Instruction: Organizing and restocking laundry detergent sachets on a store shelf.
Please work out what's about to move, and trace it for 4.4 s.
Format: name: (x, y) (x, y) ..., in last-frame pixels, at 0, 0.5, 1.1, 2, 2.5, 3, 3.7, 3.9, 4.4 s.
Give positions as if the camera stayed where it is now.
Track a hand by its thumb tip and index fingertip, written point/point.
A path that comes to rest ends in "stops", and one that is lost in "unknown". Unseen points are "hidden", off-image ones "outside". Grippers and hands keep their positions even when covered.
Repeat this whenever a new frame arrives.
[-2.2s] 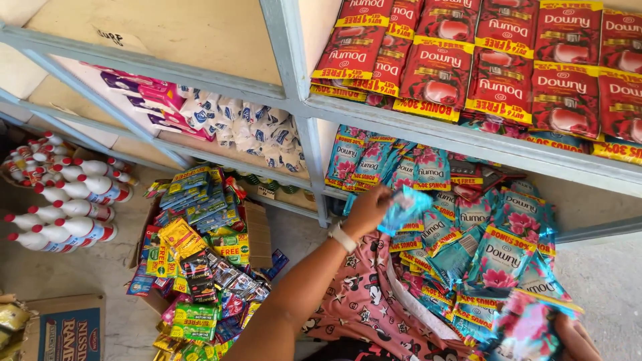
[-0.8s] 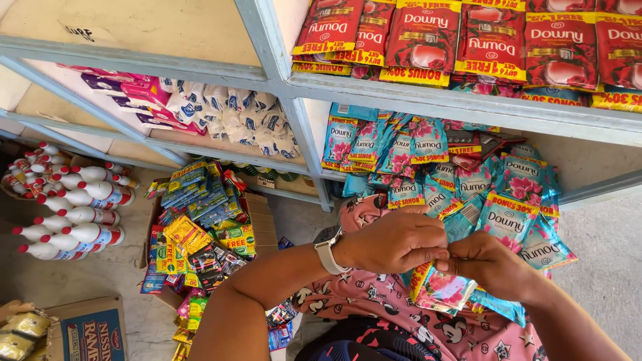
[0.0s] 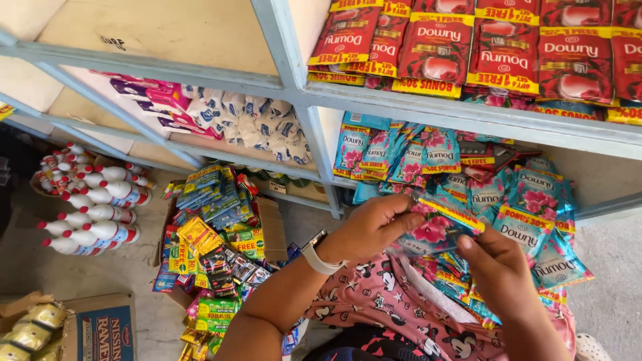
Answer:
teal Downy sachet strip: (437, 227) (404, 277) (409, 294) (403, 305) (411, 303) (413, 289) (384, 273) (407, 274) (421, 277)
teal Downy sachet piece: hidden hidden hidden (473, 326) (458, 311) (462, 303) (476, 291) (477, 293) (468, 289)
left hand: (416, 215)/(416, 217) (422, 245)/(419, 246) (429, 266)/(415, 265) (423, 301)/(405, 290) (428, 293)/(427, 286) (423, 293)/(415, 275) (425, 290)/(408, 262) (428, 284)/(415, 258) (433, 285)/(428, 274)
right hand: (465, 243)/(453, 235) (463, 246)/(468, 214) (436, 271)/(440, 271) (432, 312)/(453, 310) (440, 295)/(441, 292) (433, 294)/(449, 289) (438, 284)/(453, 279) (439, 284)/(462, 275) (440, 289)/(456, 285)

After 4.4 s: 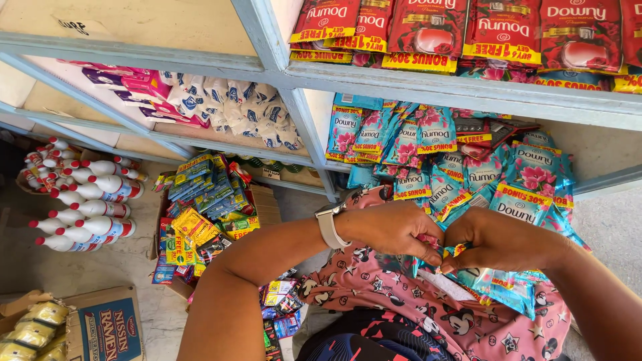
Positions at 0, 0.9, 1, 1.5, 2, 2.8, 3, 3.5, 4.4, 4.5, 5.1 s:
teal Downy sachet strip: (423, 259) (401, 285) (370, 264) (365, 196) (425, 192) outside outside outside outside stops
teal Downy sachet strip: hidden hidden hidden hidden hidden hidden hidden hidden (388, 125) (379, 124) (418, 154)
teal Downy sachet piece: (471, 271) (458, 300) (487, 285) (429, 127) hidden hidden hidden hidden hidden hidden hidden
left hand: (435, 268)/(430, 255) (410, 297)/(415, 278) (389, 261)/(389, 251) (362, 185)/(367, 185) (416, 211)/(401, 157) outside outside outside (387, 121)/(382, 116) (383, 138)/(365, 123) (412, 175)/(412, 172)
right hand: (443, 271)/(459, 266) (440, 297)/(435, 288) (463, 275)/(460, 272) (488, 144)/(508, 131) (437, 211)/(434, 200) (585, 16)/outside (571, 22)/outside (571, 23)/outside (489, 235)/(487, 222) (453, 253)/(451, 245) (448, 216)/(424, 211)

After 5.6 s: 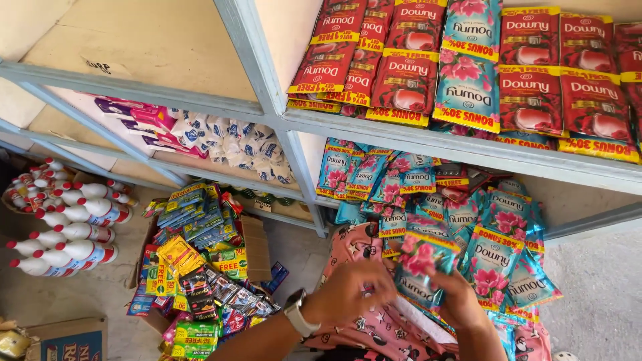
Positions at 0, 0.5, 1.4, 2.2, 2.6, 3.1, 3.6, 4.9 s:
teal Downy sachet strip: (425, 263) (418, 273) (404, 326) (406, 325) (400, 341) (405, 315) (401, 359) (427, 339)
left hand: (390, 297)/(389, 297) (400, 256)/(403, 256) (400, 294)/(401, 289) (400, 288)/(396, 284) (390, 338)/(371, 304) (400, 311)/(397, 297) outside/(385, 340) (384, 281)/(385, 276)
right hand: (433, 265)/(417, 255) (421, 277)/(416, 272) (404, 299)/(418, 316) (413, 299)/(421, 314) (400, 332)/(424, 335) (411, 305)/(403, 297) (392, 358)/(409, 351) (432, 332)/(431, 332)

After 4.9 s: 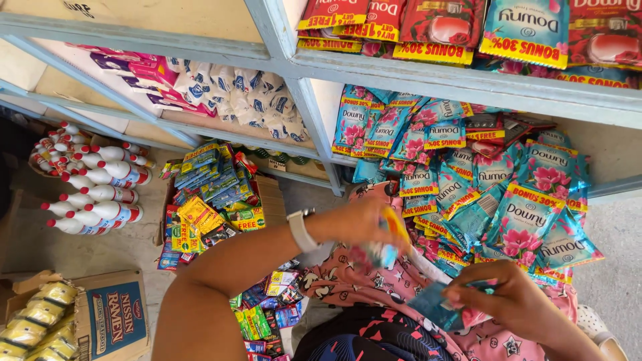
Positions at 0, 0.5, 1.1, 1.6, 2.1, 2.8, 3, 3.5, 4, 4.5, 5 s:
teal Downy sachet strip: (446, 304) (511, 258) outside outside outside outside outside stops
teal Downy sachet strip: hidden hidden hidden hidden hidden hidden hidden (405, 126) (451, 218) (439, 258) (536, 206)
left hand: (402, 246)/(403, 241) (420, 144)/(409, 152) outside outside outside outside (543, 243)/(531, 227) (399, 129)/(396, 121) (432, 258)/(452, 248) (424, 227)/(430, 205) (499, 168)/(513, 144)
right hand: (453, 297)/(451, 297) (501, 243)/(483, 239) outside outside outside outside outside (465, 271)/(464, 267) (471, 210)/(456, 203) (442, 279)/(453, 233) (542, 255)/(584, 210)

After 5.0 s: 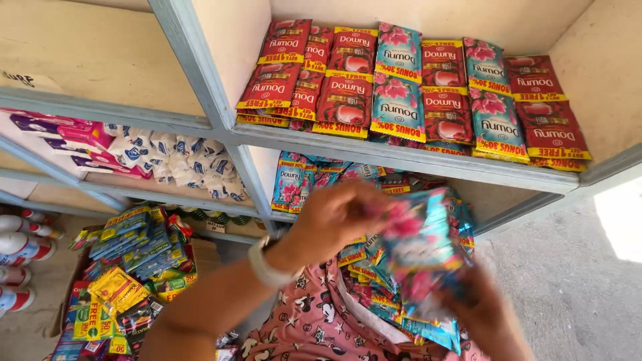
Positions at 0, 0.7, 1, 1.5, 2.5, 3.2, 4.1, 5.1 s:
teal Downy sachet strip: (421, 251) (518, 90) (525, 89) (519, 102) (533, 115) stops
teal Downy sachet strip: hidden hidden hidden hidden (364, 195) (359, 295) outside outside
left hand: (382, 222)/(387, 204) (503, 147)/(493, 115) (496, 144)/(492, 112) (491, 140)/(491, 119) (362, 196)/(364, 189) (336, 248)/(357, 248) (363, 318)/(371, 307) (379, 348)/(373, 348)
right hand: (440, 292)/(461, 251) (510, 114)/(513, 90) (516, 108)/(522, 89) (512, 89)/(523, 70) (371, 281)/(365, 267) (376, 311)/(370, 277) (366, 354)/(382, 355) (386, 355)/(406, 358)

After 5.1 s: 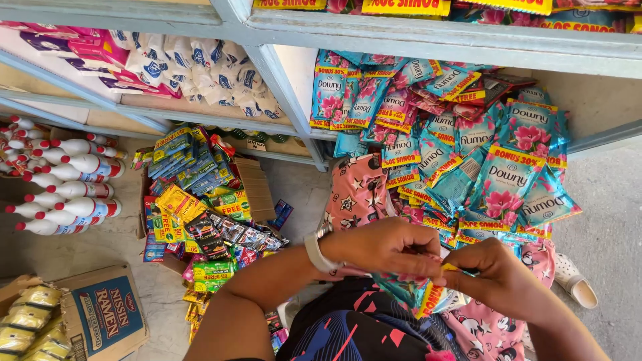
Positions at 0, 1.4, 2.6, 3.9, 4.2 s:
teal Downy sachet strip: (416, 291) (411, 292) (436, 319) (507, 184) outside
left hand: (436, 273)/(426, 270) (422, 306)/(413, 283) (426, 333)/(420, 312) (493, 202)/(503, 126) outside
right hand: (439, 276)/(461, 280) (436, 301)/(435, 294) (443, 323)/(446, 317) (506, 186)/(528, 186) outside

